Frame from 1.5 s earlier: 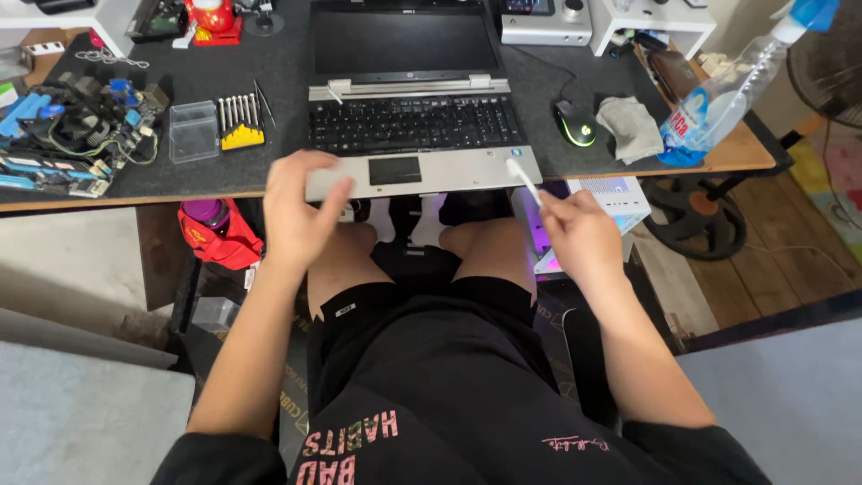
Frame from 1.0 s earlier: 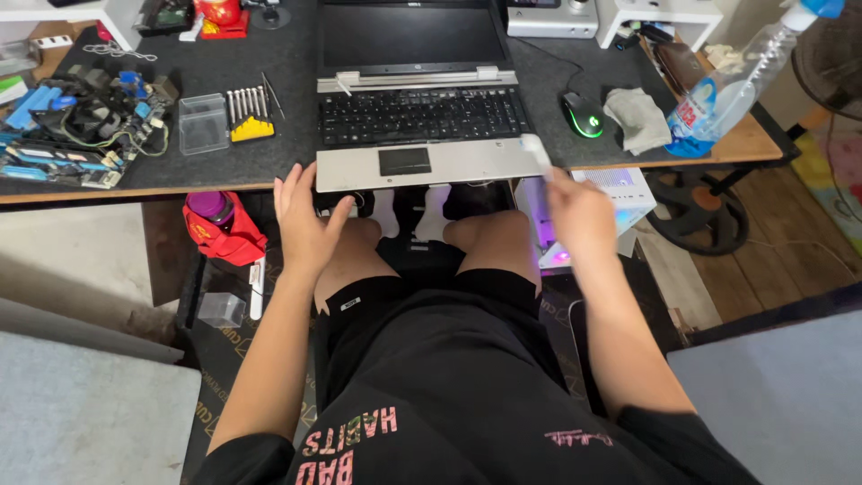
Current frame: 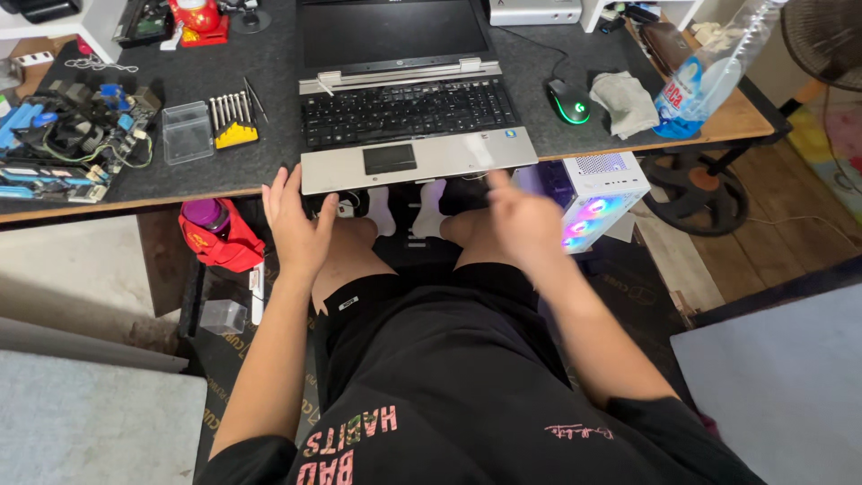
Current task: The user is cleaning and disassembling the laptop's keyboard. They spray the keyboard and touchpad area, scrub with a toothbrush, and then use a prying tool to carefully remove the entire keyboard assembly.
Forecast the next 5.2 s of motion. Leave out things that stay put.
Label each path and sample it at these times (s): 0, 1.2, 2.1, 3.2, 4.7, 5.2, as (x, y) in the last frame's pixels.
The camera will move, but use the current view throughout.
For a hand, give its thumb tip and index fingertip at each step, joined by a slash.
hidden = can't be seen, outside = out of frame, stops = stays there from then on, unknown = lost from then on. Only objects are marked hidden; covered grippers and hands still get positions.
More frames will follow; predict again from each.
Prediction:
white toothbrush: (493, 175) (512, 184) (431, 169) (414, 159) (407, 190) (467, 188)
right hand: (499, 201)/(496, 195) (522, 214)/(515, 200) (445, 195)/(433, 174) (430, 183)/(414, 161) (423, 211)/(409, 192) (480, 216)/(472, 215)

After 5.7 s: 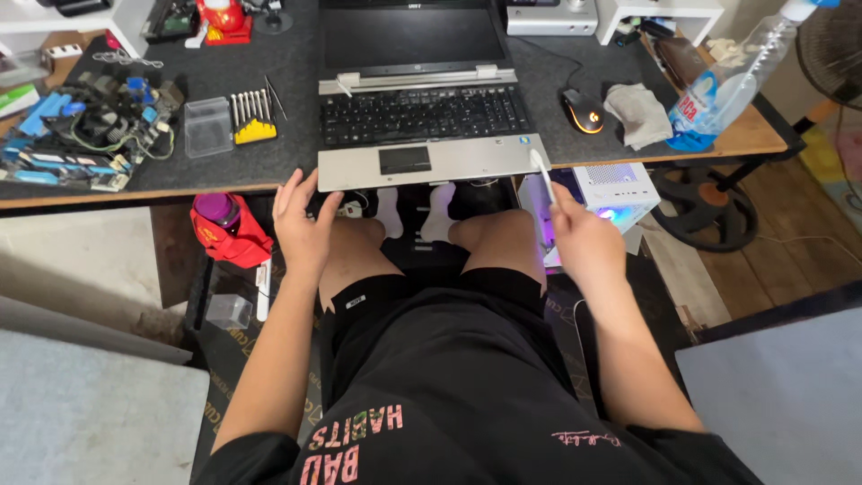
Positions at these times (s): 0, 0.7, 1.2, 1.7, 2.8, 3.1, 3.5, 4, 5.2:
white toothbrush: (550, 189) (490, 198) (421, 197) (396, 180) (429, 164) (419, 154) (428, 121) (411, 105) (349, 122)
right hand: (555, 218)/(550, 200) (497, 227)/(496, 206) (436, 230)/(424, 203) (408, 205)/(400, 187) (437, 185)/(442, 189) (436, 167)/(429, 154) (434, 137)/(427, 127) (412, 121)/(408, 115) (351, 132)/(359, 127)

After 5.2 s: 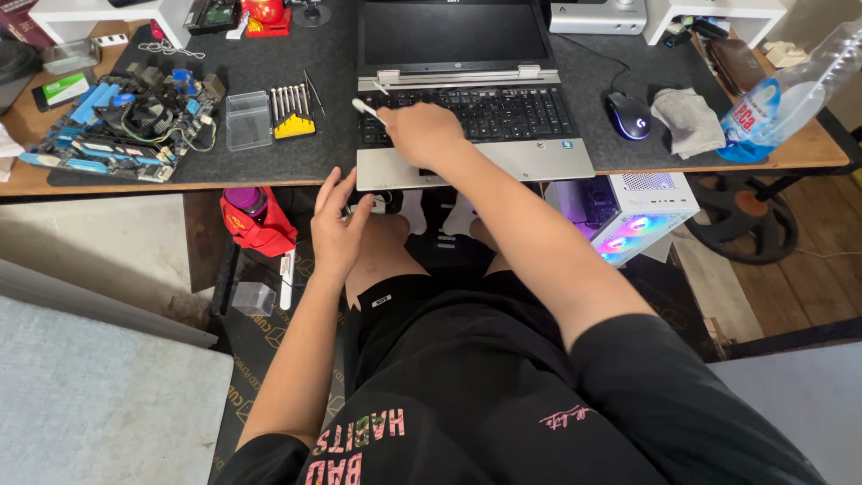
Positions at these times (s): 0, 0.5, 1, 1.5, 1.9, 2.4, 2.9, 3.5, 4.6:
white toothbrush: (385, 121) (400, 161) (382, 134) (396, 135) (436, 141) (505, 142) (514, 120) (537, 98) (489, 107)
right hand: (387, 132)/(394, 127) (414, 181)/(399, 165) (391, 152)/(384, 141) (406, 151)/(396, 139) (449, 161)/(430, 148) (517, 159)/(507, 161) (521, 130)/(514, 132) (552, 107)/(537, 109) (491, 116)/(490, 119)

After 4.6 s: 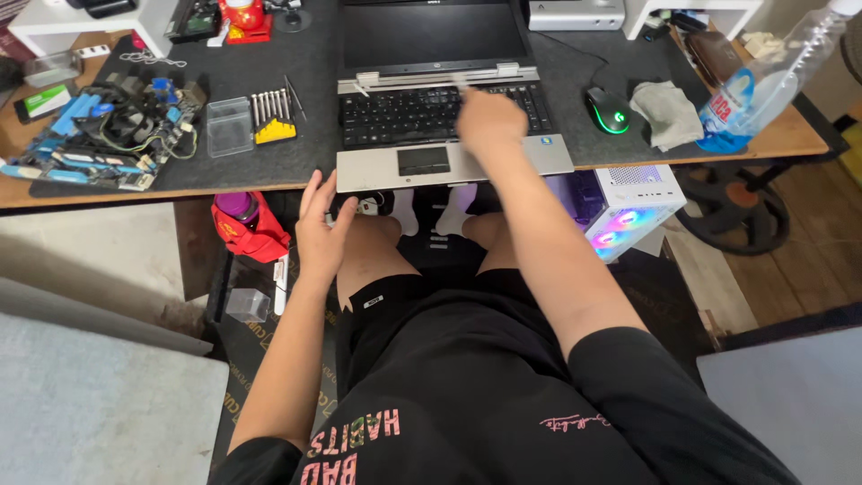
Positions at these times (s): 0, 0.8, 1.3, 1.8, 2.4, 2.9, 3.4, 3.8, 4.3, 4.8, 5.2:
white toothbrush: (470, 101) (420, 100) (497, 108) (509, 135) (490, 150) (577, 134) (528, 154) (512, 156) (490, 146) (494, 155) (466, 165)
right hand: (473, 110)/(473, 114) (427, 108)/(425, 106) (499, 121)/(505, 132) (515, 158)/(510, 159) (501, 169)/(492, 158) (576, 235)/(586, 117) (535, 178)/(534, 137) (493, 164)/(491, 152) (484, 157)/(487, 152) (494, 166)/(492, 163) (467, 168)/(463, 162)

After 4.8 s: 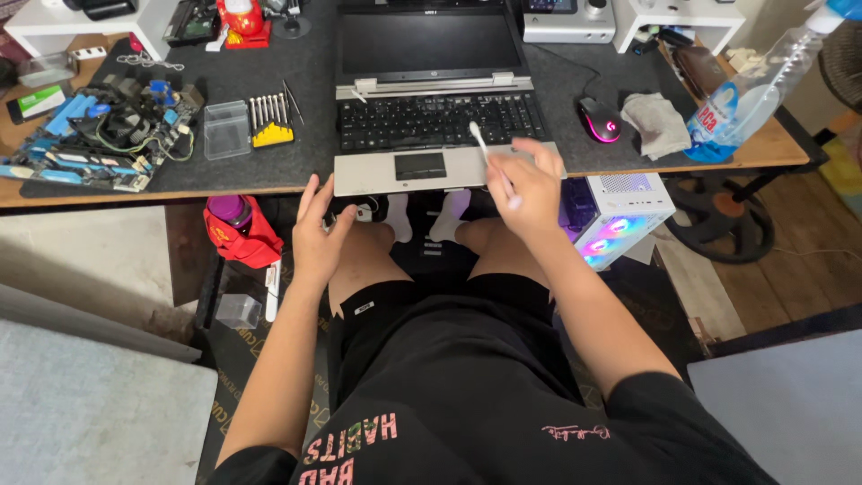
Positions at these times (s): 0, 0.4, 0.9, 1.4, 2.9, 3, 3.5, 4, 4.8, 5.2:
white toothbrush: (493, 163) (465, 172) (428, 178) (449, 173) (554, 149) (559, 156) (571, 167) (567, 156) (564, 143) (552, 157)
right hand: (492, 174)/(491, 171) (466, 175)/(462, 169) (429, 189)/(424, 185) (457, 176)/(450, 176) (560, 159)/(556, 150) (568, 166)/(564, 156) (579, 179)/(576, 169) (576, 169)/(574, 157) (566, 150)/(565, 139) (557, 167)/(554, 158)

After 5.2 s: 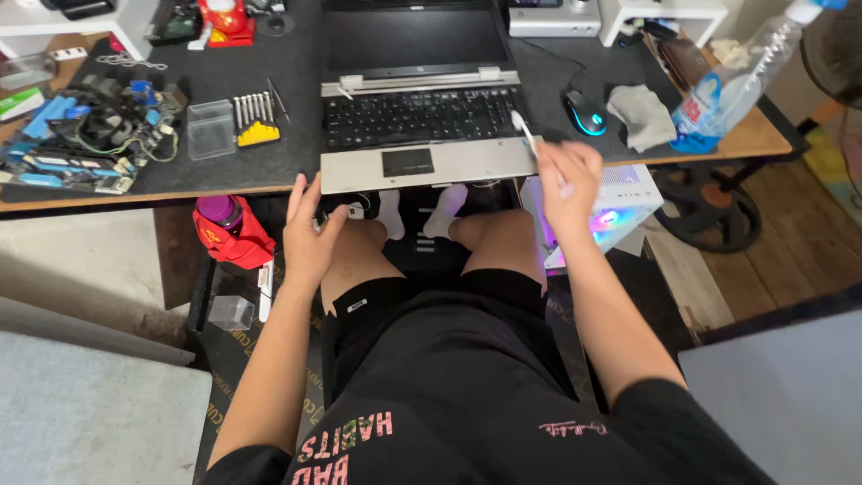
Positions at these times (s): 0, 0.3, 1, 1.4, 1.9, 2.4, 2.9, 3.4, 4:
white toothbrush: (539, 152) (525, 136) (513, 146) (498, 158) (508, 167) (514, 160) (515, 161) (478, 169) (457, 180)
left hand: (348, 217)/(323, 181) (348, 216)/(324, 181) (349, 216)/(324, 181) (351, 216)/(326, 180) (352, 216)/(326, 180) (349, 217)/(324, 180) (333, 209)/(319, 188) (345, 210)/(349, 206) (342, 207)/(352, 210)
right hand: (543, 162)/(540, 153) (527, 149)/(524, 138) (516, 158)/(515, 150) (501, 174)/(500, 169) (511, 183)/(507, 173) (517, 177)/(516, 167) (519, 175)/(517, 169) (483, 183)/(483, 184) (460, 193)/(456, 185)

